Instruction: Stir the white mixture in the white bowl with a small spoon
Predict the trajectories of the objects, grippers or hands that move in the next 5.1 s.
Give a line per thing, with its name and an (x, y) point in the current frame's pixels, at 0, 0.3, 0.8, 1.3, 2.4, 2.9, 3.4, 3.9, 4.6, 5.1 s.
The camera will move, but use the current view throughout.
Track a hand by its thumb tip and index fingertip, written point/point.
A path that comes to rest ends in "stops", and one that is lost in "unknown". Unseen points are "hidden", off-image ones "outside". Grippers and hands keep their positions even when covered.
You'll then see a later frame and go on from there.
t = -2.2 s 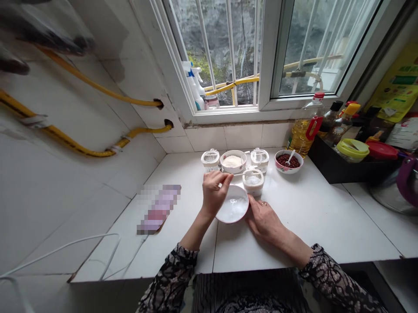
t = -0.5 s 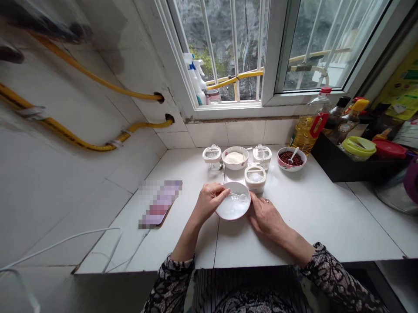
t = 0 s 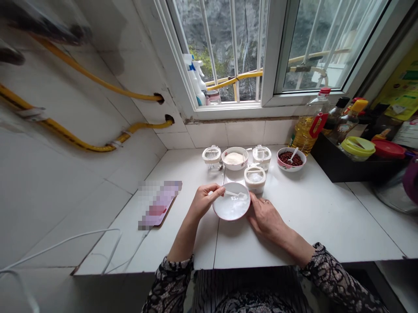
small white plastic spoon: (231, 193) (232, 179) (241, 173) (230, 190) (234, 194) stops
left hand: (224, 188)/(222, 199) (221, 176)/(220, 185) (233, 174)/(232, 182) (222, 185)/(219, 195) (228, 189)/(224, 200) stops

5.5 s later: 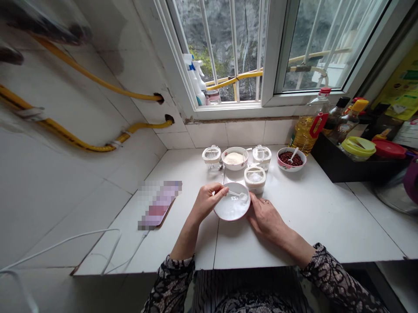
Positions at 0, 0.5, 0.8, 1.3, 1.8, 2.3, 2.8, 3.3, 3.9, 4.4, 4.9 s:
small white plastic spoon: (234, 194) (234, 194) (235, 193) (234, 193) (234, 193) (232, 191) (234, 193) (231, 194) (234, 172) (237, 173) (227, 197)
left hand: (228, 188)/(224, 198) (228, 188)/(224, 198) (228, 188)/(225, 198) (228, 188)/(225, 198) (228, 188)/(225, 197) (225, 186)/(223, 196) (228, 189)/(224, 198) (225, 188)/(221, 199) (223, 170)/(222, 180) (226, 173)/(225, 183) (222, 192)/(213, 204)

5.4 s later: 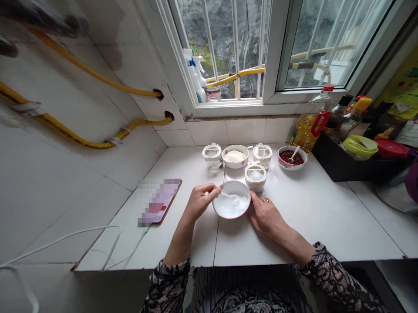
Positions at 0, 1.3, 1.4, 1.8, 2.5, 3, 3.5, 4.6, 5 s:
small white plastic spoon: (226, 194) (252, 174) (249, 170) (251, 170) (254, 172) (251, 171) (252, 174) (250, 172) (228, 178)
left hand: (220, 188)/(215, 199) (250, 171)/(243, 178) (247, 168)/(241, 176) (251, 165)/(242, 176) (252, 168)/(245, 178) (250, 166)/(241, 177) (246, 171)/(241, 182) (247, 170)/(240, 180) (218, 174)/(212, 187)

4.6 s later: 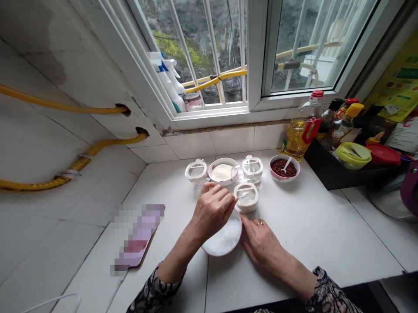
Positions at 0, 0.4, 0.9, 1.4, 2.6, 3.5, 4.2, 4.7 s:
small white plastic spoon: (240, 197) (215, 209) (221, 227) (219, 225) (217, 220) (232, 195) (212, 214) (224, 220)
left hand: (237, 195)/(230, 207) (202, 206)/(197, 222) (213, 220)/(208, 236) (212, 218)/(205, 235) (210, 216)/(204, 231) (226, 195)/(224, 208) (200, 211)/(194, 229) (217, 217)/(213, 231)

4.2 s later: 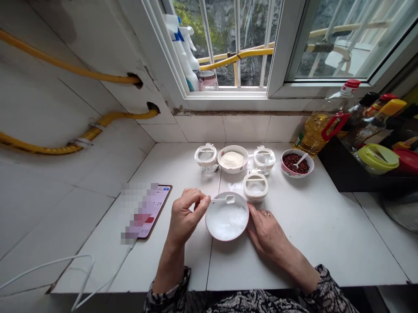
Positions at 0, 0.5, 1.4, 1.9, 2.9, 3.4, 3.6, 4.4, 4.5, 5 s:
small white plastic spoon: (221, 200) (232, 208) (230, 188) (240, 189) (231, 208) (227, 206) (227, 193) (222, 200) (221, 205) (226, 208)
left hand: (210, 196)/(203, 212) (226, 203)/(220, 216) (219, 188)/(218, 200) (228, 194)/(228, 201) (222, 204)/(220, 215) (216, 202)/(211, 215) (215, 193)/(213, 204) (210, 198)/(208, 210) (210, 202)/(207, 215) (218, 205)/(214, 219)

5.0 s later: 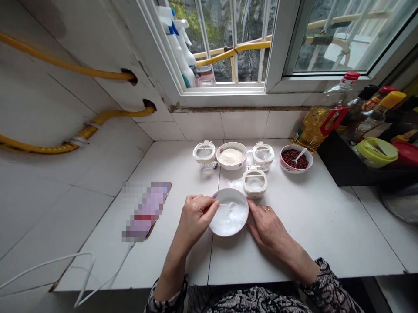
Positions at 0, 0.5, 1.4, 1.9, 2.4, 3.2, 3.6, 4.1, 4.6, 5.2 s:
small white plastic spoon: (225, 204) (225, 206) (225, 206) (246, 185) (223, 198) (229, 203) (227, 202) (237, 180) (226, 190) (230, 205)
left hand: (218, 201)/(214, 215) (214, 201)/(211, 215) (213, 201)/(208, 214) (237, 185)/(235, 193) (213, 195)/(210, 206) (221, 199)/(218, 213) (216, 198)/(211, 212) (228, 181)/(227, 192) (213, 191)/(212, 204) (223, 201)/(219, 216)

